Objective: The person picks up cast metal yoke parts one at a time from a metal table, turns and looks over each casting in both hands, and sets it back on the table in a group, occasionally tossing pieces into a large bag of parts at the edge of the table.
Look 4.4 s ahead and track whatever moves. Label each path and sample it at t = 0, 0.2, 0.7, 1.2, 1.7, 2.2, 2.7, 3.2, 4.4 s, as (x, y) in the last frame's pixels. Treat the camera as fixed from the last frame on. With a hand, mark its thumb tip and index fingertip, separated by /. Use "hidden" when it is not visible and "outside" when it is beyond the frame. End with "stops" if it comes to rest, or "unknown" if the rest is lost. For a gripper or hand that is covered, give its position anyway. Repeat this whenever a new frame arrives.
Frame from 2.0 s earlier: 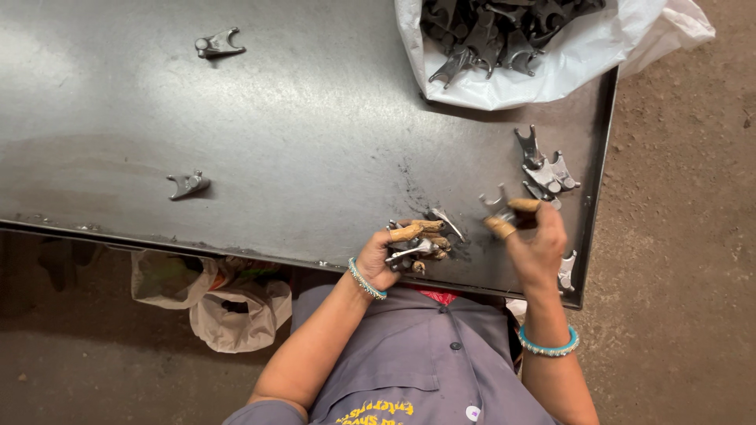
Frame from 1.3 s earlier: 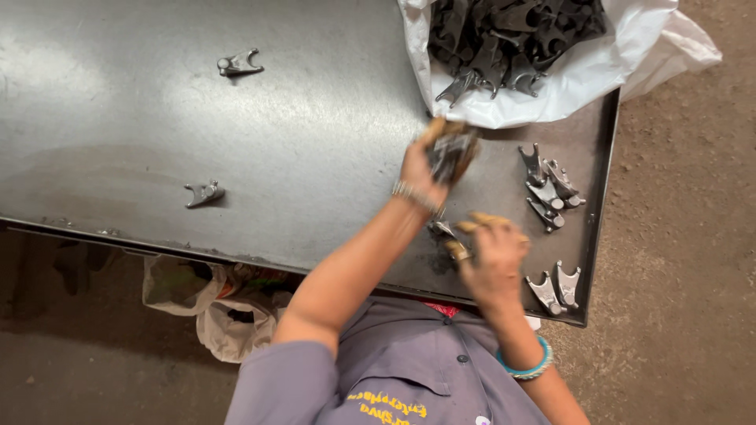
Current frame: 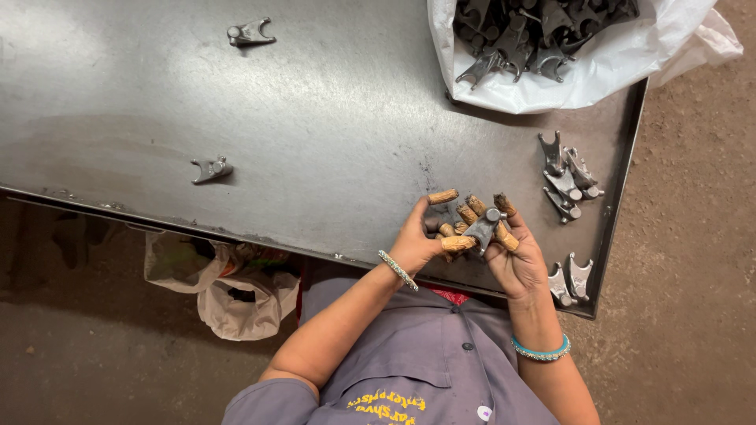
cast metal yoke: (484, 229) (485, 227) (462, 232) hidden hidden hidden hidden hidden hidden
cast metal yoke: (211, 170) (211, 170) (211, 170) (211, 171) (236, 107) (289, 133) (343, 158) (396, 184) (431, 216)
cast metal yoke: (250, 34) (250, 34) (250, 34) (250, 34) (250, 34) (256, 54) (293, 82) (407, 176) (445, 202)
cast metal yoke: hidden hidden hidden hidden hidden hidden (496, 207) (481, 222) (505, 236)
left hand: (461, 241)/(450, 196) (459, 238)/(448, 194) (438, 223)/(425, 188) (236, 189)/(193, 156) (261, 109)/(187, 47) (273, 79)/(255, 23) (305, 106)/(295, 63) (409, 204)/(409, 158) (435, 235)/(439, 190)
right hand: (502, 226)/(499, 200) (499, 225)/(493, 201) (481, 232)/(477, 219) (607, 47)/(622, 35) outside outside (510, 211)/(516, 201) (499, 240)/(512, 208) (519, 241)/(509, 227)

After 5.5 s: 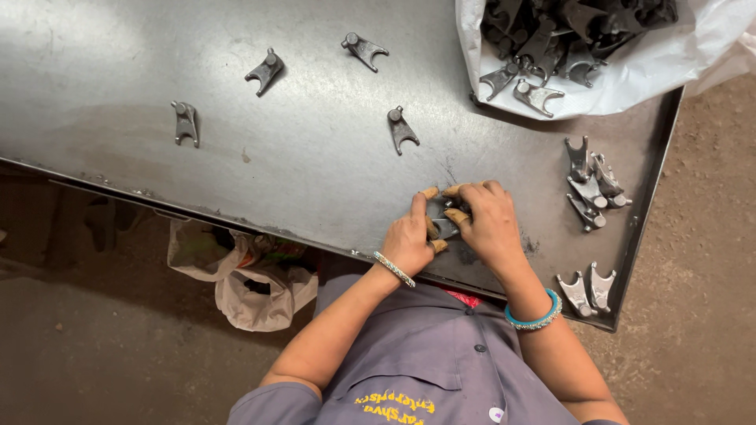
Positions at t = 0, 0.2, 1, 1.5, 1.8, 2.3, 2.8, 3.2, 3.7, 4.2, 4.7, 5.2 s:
cast metal yoke: (441, 226) (454, 229) (504, 229) (437, 244) (409, 233) (420, 239) (449, 260) (471, 232) hidden hidden hidden hidden
cast metal yoke: (439, 205) (439, 205) (439, 205) (439, 205) (473, 215) (508, 221) (487, 230) (477, 203) hidden hidden hidden hidden
cast metal yoke: (185, 123) (185, 123) (185, 123) (185, 123) (185, 123) (185, 123) (185, 123) (185, 123) (185, 123) (185, 116) (283, 41) (394, 102)
cast metal yoke: (266, 72) (266, 72) (266, 72) (266, 72) (266, 72) (266, 72) (266, 72) (266, 72) (266, 72) (266, 72) (297, 34) (401, 89)
cast metal yoke: (364, 51) (364, 51) (364, 51) (364, 51) (364, 51) (364, 51) (364, 51) (364, 51) (364, 51) (364, 51) (364, 51) (423, 113)
left hand: (439, 240)/(426, 194) (446, 246)/(438, 201) (478, 238)/(476, 219) (441, 202)/(463, 210) (411, 194)/(432, 204) (427, 198)/(446, 212) (456, 218)/(475, 226) (467, 170)/(498, 195) outside (232, 105)/(171, 90) (345, 39)/(316, 21) (431, 126)/(424, 96)
right hand: (451, 214)/(452, 195) (474, 209)/(481, 195) (527, 235)/(524, 214) (485, 246)/(492, 224) (475, 231)/(483, 204) (535, 228)/(518, 226) (495, 247)/(496, 238) (504, 258)/(514, 250) (508, 256)/(516, 251) (503, 257)/(512, 254) stops

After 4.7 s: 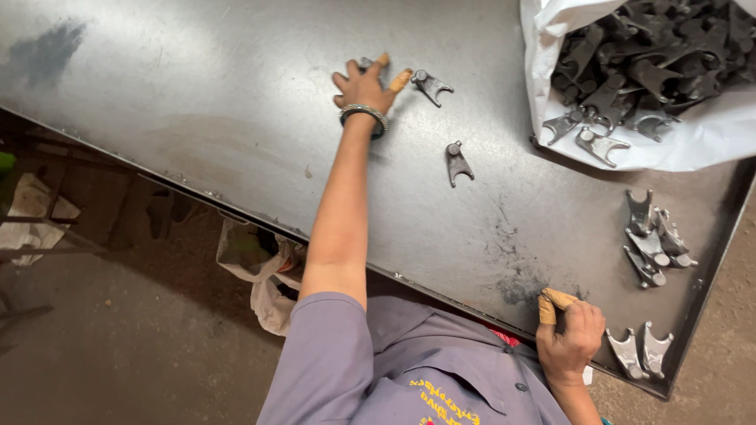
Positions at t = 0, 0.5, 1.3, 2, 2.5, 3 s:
cast metal yoke: (358, 73) (454, 137) (504, 247) stops
cast metal yoke: (371, 67) (462, 124) (502, 230) stops
cast metal yoke: (431, 86) (481, 150) (536, 250) (561, 289) (566, 284) (553, 304)
cast metal yoke: (458, 164) (463, 175) (500, 267) stops
shiny cast metal yoke: hidden hidden hidden (511, 188) (502, 203) (506, 204)
left hand: (414, 75)/(389, 56) (487, 163)/(483, 133) (540, 168)/(519, 103) (498, 191)/(497, 136) (481, 266)/(487, 208) (486, 274)/(501, 205)
right hand: (546, 305)/(559, 303) (544, 305)/(558, 304) (534, 268)/(544, 233) (535, 300)/(582, 285) (583, 290)/(575, 285) (571, 289)/(557, 291)

